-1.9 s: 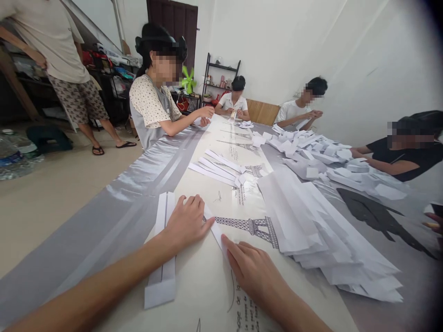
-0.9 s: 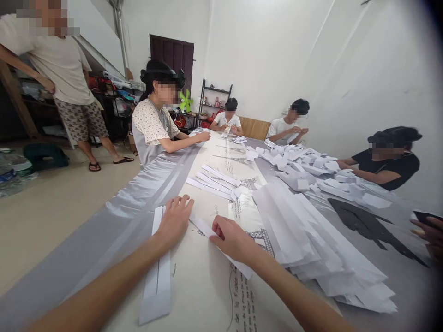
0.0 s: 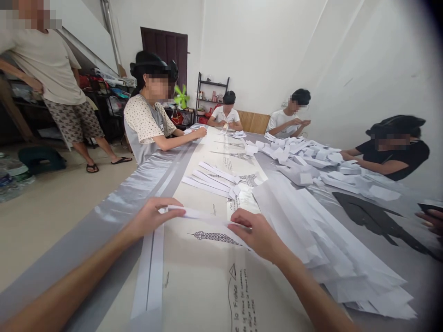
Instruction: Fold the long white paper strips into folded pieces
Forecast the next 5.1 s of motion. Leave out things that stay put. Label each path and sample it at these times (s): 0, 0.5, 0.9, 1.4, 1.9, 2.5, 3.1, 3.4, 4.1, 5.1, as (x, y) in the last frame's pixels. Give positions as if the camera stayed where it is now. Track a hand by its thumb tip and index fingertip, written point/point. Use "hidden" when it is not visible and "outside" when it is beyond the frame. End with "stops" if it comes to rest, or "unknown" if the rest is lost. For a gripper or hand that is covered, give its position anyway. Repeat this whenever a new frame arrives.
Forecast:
long white paper strip: (206, 219) (210, 230) (201, 224) (197, 230) (197, 246) (198, 232) (190, 213) (193, 219) (200, 231) (196, 248)
white paper strip with folded end: (150, 266) (150, 266) (150, 266) (150, 266) (150, 266) (150, 266) (150, 266) (150, 266) (153, 259) (176, 253)
left hand: (184, 212)/(184, 214) (182, 202)/(187, 196) (177, 194)/(177, 186) (192, 208)/(198, 211) (185, 199)/(201, 214) (193, 207)/(187, 229) (193, 207)/(181, 226) (198, 213)/(188, 230) (165, 226)/(166, 237) (189, 221)/(190, 213)
right hand: (231, 225)/(235, 230) (222, 236)/(223, 236) (215, 237)/(209, 247) (215, 233)/(207, 259) (199, 265)/(200, 285) (199, 254)/(200, 270) (218, 241)/(208, 216) (220, 260)/(203, 259) (213, 256)/(198, 257) (210, 282)/(193, 294)

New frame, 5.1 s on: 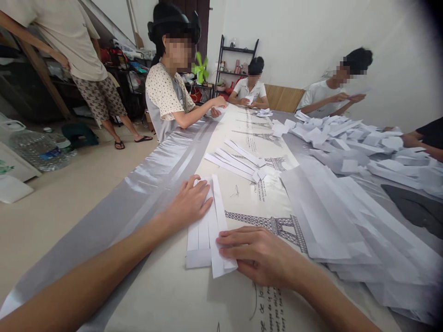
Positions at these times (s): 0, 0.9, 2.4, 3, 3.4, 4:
long white paper strip: (219, 224) (219, 217) (217, 216) (217, 217) (218, 215) (230, 211)
left hand: (211, 198)/(212, 190) (211, 197)/(210, 192) (212, 198)/(211, 193) (213, 198)/(211, 192) (213, 193)/(216, 184) (231, 224)/(238, 227)
right hand: (235, 257)/(218, 266) (223, 264)/(222, 273) (224, 258)/(223, 269) (229, 259)/(220, 266) (228, 252)/(221, 259) (246, 226)/(239, 223)

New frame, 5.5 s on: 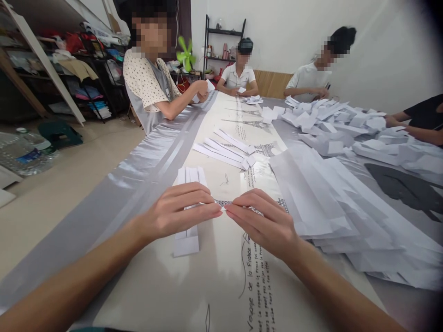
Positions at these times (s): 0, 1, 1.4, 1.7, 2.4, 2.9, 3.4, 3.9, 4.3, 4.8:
left hand: (214, 210)/(218, 213) (215, 206)/(219, 212) (213, 206)/(219, 209) (212, 207)/(218, 210) (216, 209)/(218, 213) (217, 207)/(218, 216) (217, 209)/(216, 216) (216, 212)/(215, 216) (213, 214)/(211, 216) (209, 207)/(206, 206)
right hand: (235, 210)/(229, 218) (235, 207)/(229, 217) (233, 210)/(231, 213) (235, 208)/(232, 217) (237, 209)/(234, 215) (234, 212)/(233, 216) (235, 213)/(231, 222) (233, 215)/(228, 221) (230, 215)/(226, 222) (226, 223)/(222, 230)

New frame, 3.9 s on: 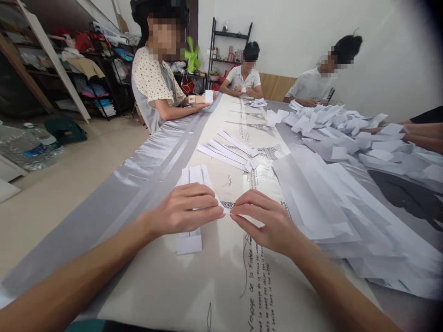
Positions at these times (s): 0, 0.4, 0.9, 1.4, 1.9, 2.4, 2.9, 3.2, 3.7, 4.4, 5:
long white paper strip: (217, 199) (220, 199) (216, 197) (211, 201) (212, 204) (211, 206) (212, 209) (212, 208) (212, 208) (212, 207) (214, 202)
left hand: (220, 212)/(220, 216) (217, 214)/(215, 216) (214, 207)/(210, 206) (202, 189)/(198, 192) (207, 193)/(206, 185) (207, 192)/(204, 189) (206, 191)/(206, 184) (217, 227)/(213, 221) (215, 236)/(209, 221) (217, 234)/(210, 224) (222, 246)/(213, 239)
right hand: (237, 216)/(233, 222) (234, 215)/(230, 222) (230, 223)/(226, 230) (218, 250)/(211, 249) (218, 248)/(208, 247) (216, 245)/(209, 242) (227, 234)/(229, 239) (228, 231)/(229, 239) stops

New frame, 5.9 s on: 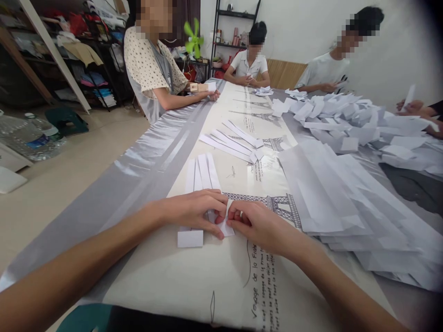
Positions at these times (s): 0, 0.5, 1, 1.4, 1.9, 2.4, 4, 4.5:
left hand: (227, 242)/(215, 226) (227, 240)/(215, 227) (227, 241)/(215, 227) (226, 240)/(215, 227) (224, 239)/(216, 227) (221, 242)/(213, 226) (222, 224)/(219, 225) (222, 213)/(220, 219)
right hand: (233, 221)/(237, 228) (236, 233)/(255, 245) (238, 234)/(257, 239) (233, 231)/(256, 231) (234, 233)/(254, 242) (239, 235)/(258, 246) (240, 249)/(222, 252) (230, 228)/(231, 228)

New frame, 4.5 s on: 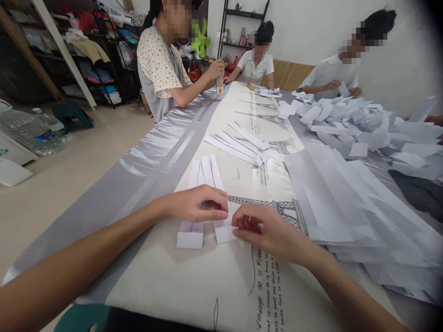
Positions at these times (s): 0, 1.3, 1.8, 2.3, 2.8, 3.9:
long white paper strip: (217, 196) (239, 178) (233, 182) (236, 183) (237, 183) (226, 194)
white paper strip with folded end: (193, 203) (193, 203) (193, 203) (193, 203) (193, 203) (204, 203)
left hand: (228, 217)/(225, 223) (242, 201)/(247, 198) (241, 201)/(246, 204) (242, 204)/(249, 208) (240, 205)/(241, 213) (214, 183)/(214, 176)
right hand: (235, 232)/(236, 233) (255, 200)/(253, 202) (256, 203)/(257, 202) (251, 208)/(250, 207) (246, 209)/(243, 214) (229, 238)/(221, 247)

